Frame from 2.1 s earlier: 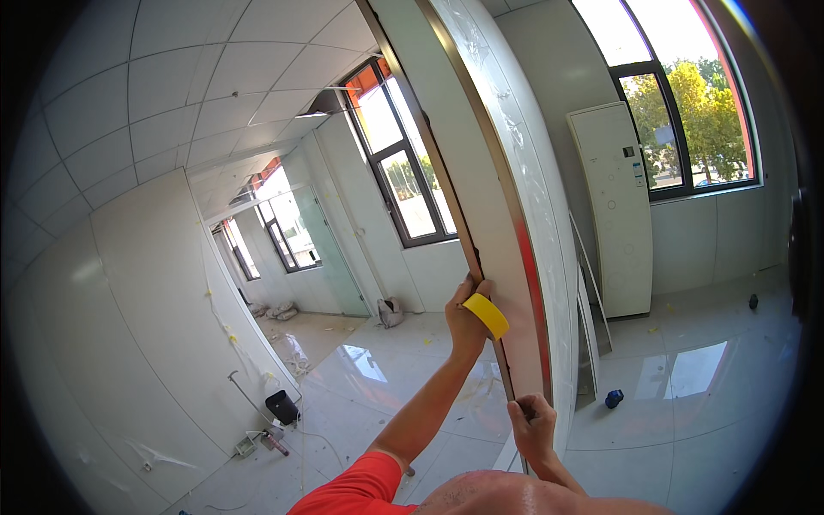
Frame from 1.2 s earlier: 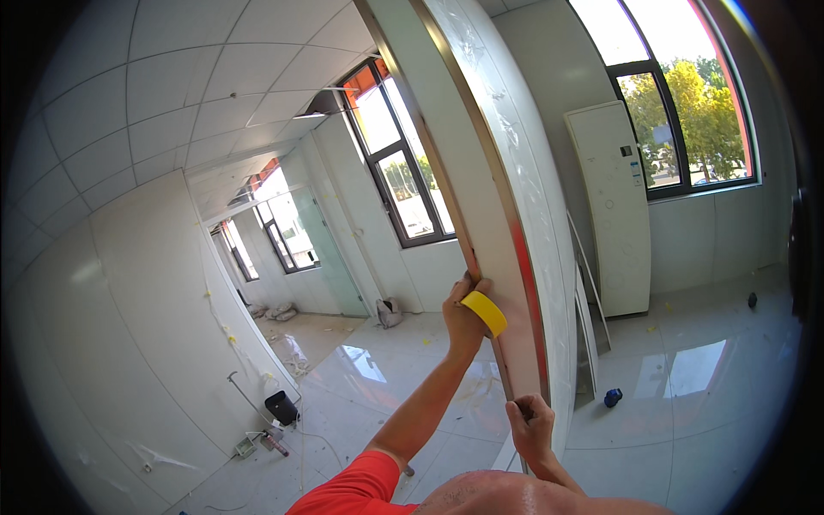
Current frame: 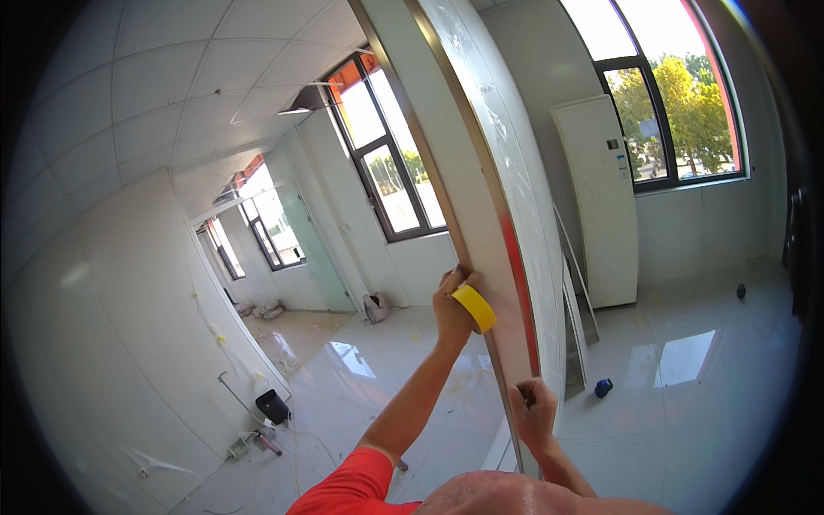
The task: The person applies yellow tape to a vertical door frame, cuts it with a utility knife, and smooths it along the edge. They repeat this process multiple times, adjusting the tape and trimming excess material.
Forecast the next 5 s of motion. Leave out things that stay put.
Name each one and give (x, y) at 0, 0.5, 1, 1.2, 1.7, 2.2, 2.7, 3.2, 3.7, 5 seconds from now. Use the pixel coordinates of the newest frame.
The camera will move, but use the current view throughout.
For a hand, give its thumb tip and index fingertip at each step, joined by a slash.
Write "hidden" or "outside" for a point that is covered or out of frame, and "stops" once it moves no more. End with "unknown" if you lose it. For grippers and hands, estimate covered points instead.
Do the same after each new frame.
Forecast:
yellow tape roll: (474, 309) (470, 308) (467, 306) (468, 306) (475, 309) (437, 372) (497, 465) (505, 462) (508, 467) (491, 482)
left hand: (473, 274)/(474, 278) (472, 278)/(472, 280) (470, 278)/(471, 270) (471, 275)/(472, 261) (476, 278)/(476, 264) (443, 347)/(446, 346) (505, 449)/(506, 458) (510, 446)/(516, 448) (511, 453)/(515, 457) (484, 469)/(490, 467)
right hand: (513, 388)/(519, 391) (528, 338)/(538, 320) (529, 320)/(539, 302) (525, 324)/(537, 305) (527, 331)/(541, 313) (518, 387)/(552, 359) (562, 429)/(561, 436) (575, 433)/(573, 437) (571, 438)/(570, 442) (573, 472)/(570, 479)

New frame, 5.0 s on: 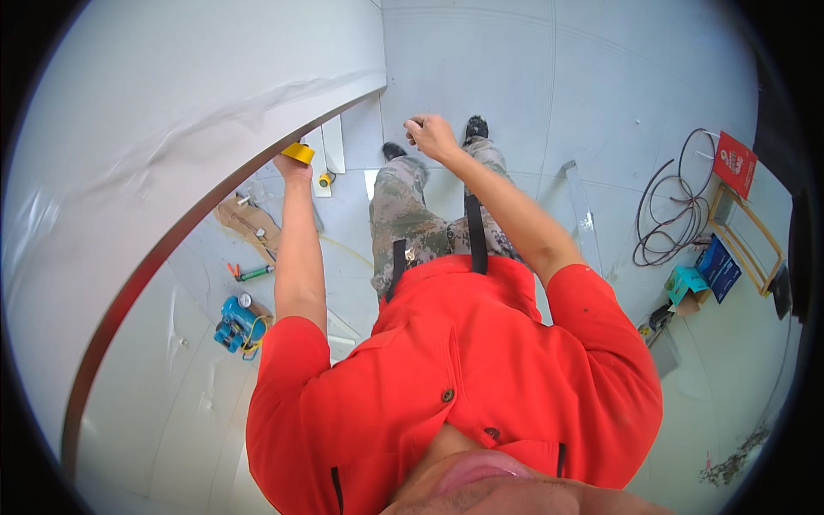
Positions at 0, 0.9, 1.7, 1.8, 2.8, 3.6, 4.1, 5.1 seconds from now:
yellow tape roll: (297, 153) (312, 163) (320, 148) (321, 146) (335, 118) (340, 118) (360, 100) (361, 104)
left hand: (276, 142)/(283, 131) (288, 156)/(290, 145) (307, 134)/(308, 130) (312, 130)/(313, 128) (327, 106)/(325, 104) (334, 106)/(334, 99) (355, 90)/(361, 84) (353, 93)/(362, 85)
right hand: (408, 124)/(407, 130) (378, 94)/(375, 100) (379, 95)/(377, 101) (381, 95)/(379, 101) (368, 107)/(377, 102) (363, 116)/(372, 114) (364, 112)/(370, 109) (367, 108)/(374, 105)

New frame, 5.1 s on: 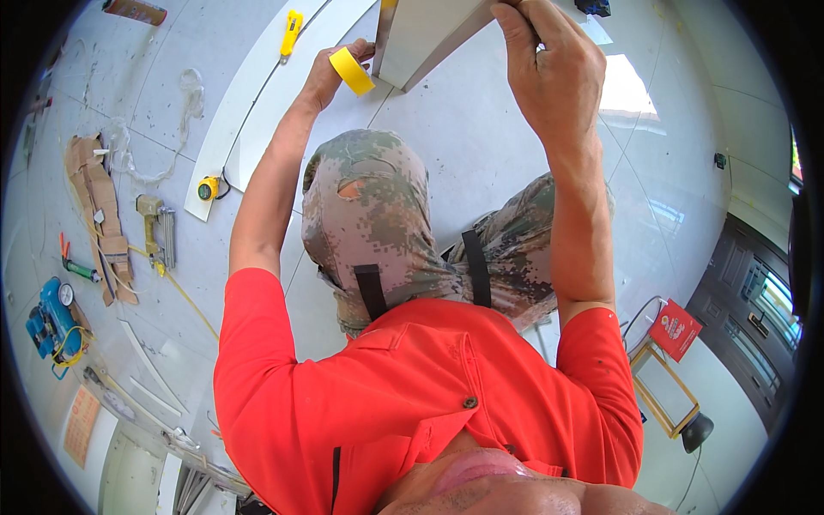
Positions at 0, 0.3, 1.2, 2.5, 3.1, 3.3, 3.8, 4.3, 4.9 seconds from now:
yellow tape roll: (352, 71) (355, 70) (323, 79) (299, 67) (314, 50) (313, 50) (306, 48) (311, 55) (324, 72)
left hand: (362, 41)/(372, 48) (364, 41)/(373, 47) (314, 74)/(327, 74) (289, 68)/(287, 62) (291, 75)/(282, 69) (292, 77)/(283, 71) (282, 77)/(272, 70) (290, 77)/(280, 74) (308, 80)/(300, 74)
right hand: (501, 9)/(514, 19) (501, 8)/(513, 16) (334, 96)/(335, 88) (312, 87)/(303, 71) (304, 84)/(312, 69) (305, 85)/(312, 70) (298, 86)/(302, 72) (303, 86)/(310, 74) (323, 87)/(335, 78)

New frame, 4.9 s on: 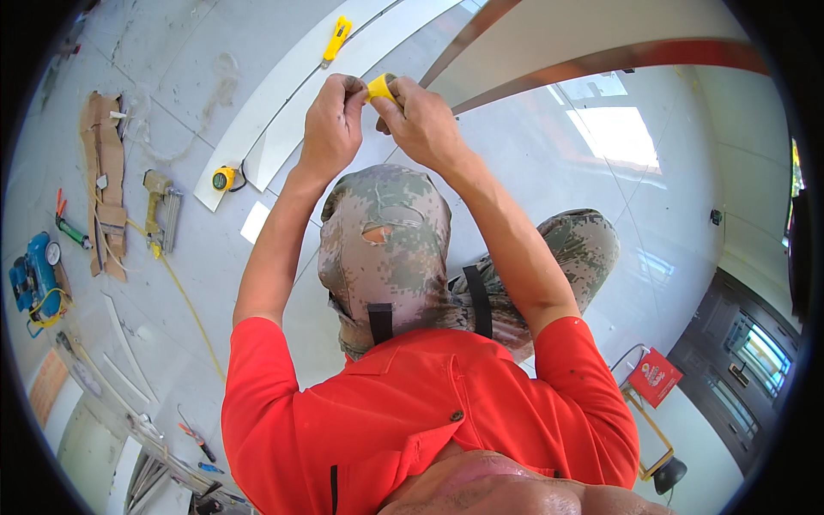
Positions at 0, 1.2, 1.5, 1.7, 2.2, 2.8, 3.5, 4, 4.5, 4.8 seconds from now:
yellow tape roll: (382, 89) (448, 137) (458, 140) (467, 140) (474, 138) (471, 128) (460, 113) (456, 112) (463, 98) (459, 97)
left hand: (366, 93)/(358, 85) (425, 66)/(428, 69) (431, 68)/(434, 70) (433, 69)/(436, 70) (438, 68)/(439, 68) (436, 113)/(421, 68) (438, 117)/(399, 67) (434, 110)/(390, 64) stops
right hand: (378, 105)/(391, 97) (427, 150)/(440, 152) (440, 150)/(451, 155) (451, 143)/(458, 154) (460, 139)/(465, 152) (453, 127)/(462, 138) (441, 116)/(447, 125) (437, 118)/(443, 126) (448, 110)/(451, 112) (443, 106)/(448, 109)

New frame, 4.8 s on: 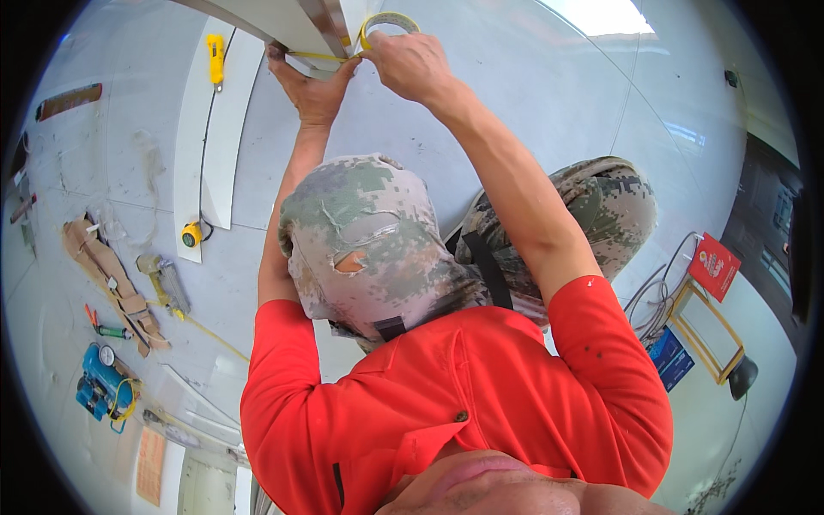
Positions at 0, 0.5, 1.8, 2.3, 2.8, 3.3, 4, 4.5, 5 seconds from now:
yellow tape roll: (389, 33) (424, 26) hidden hidden hidden hidden hidden hidden hidden
right hand: (374, 53)/(383, 52) (419, 31)/(424, 34) unknown

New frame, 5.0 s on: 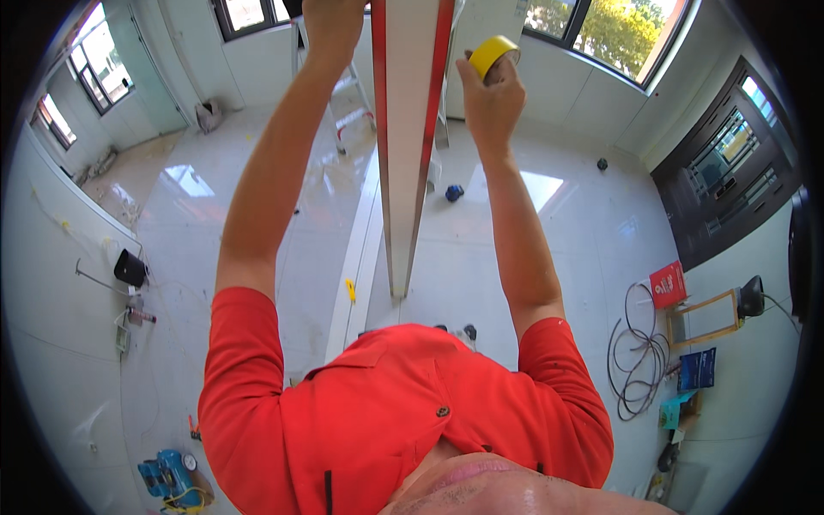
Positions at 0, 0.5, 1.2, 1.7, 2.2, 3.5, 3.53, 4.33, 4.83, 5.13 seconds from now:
yellow tape roll: (493, 58) hidden hidden hidden outside (283, 296) (285, 298) (277, 342) (285, 331) (339, 269)
black and yellow utility knife: hidden hidden hidden hidden hidden hidden hidden hidden (396, 292) (362, 292)
right hand: (461, 61)/(479, 60) (458, 96)/(469, 88) unknown

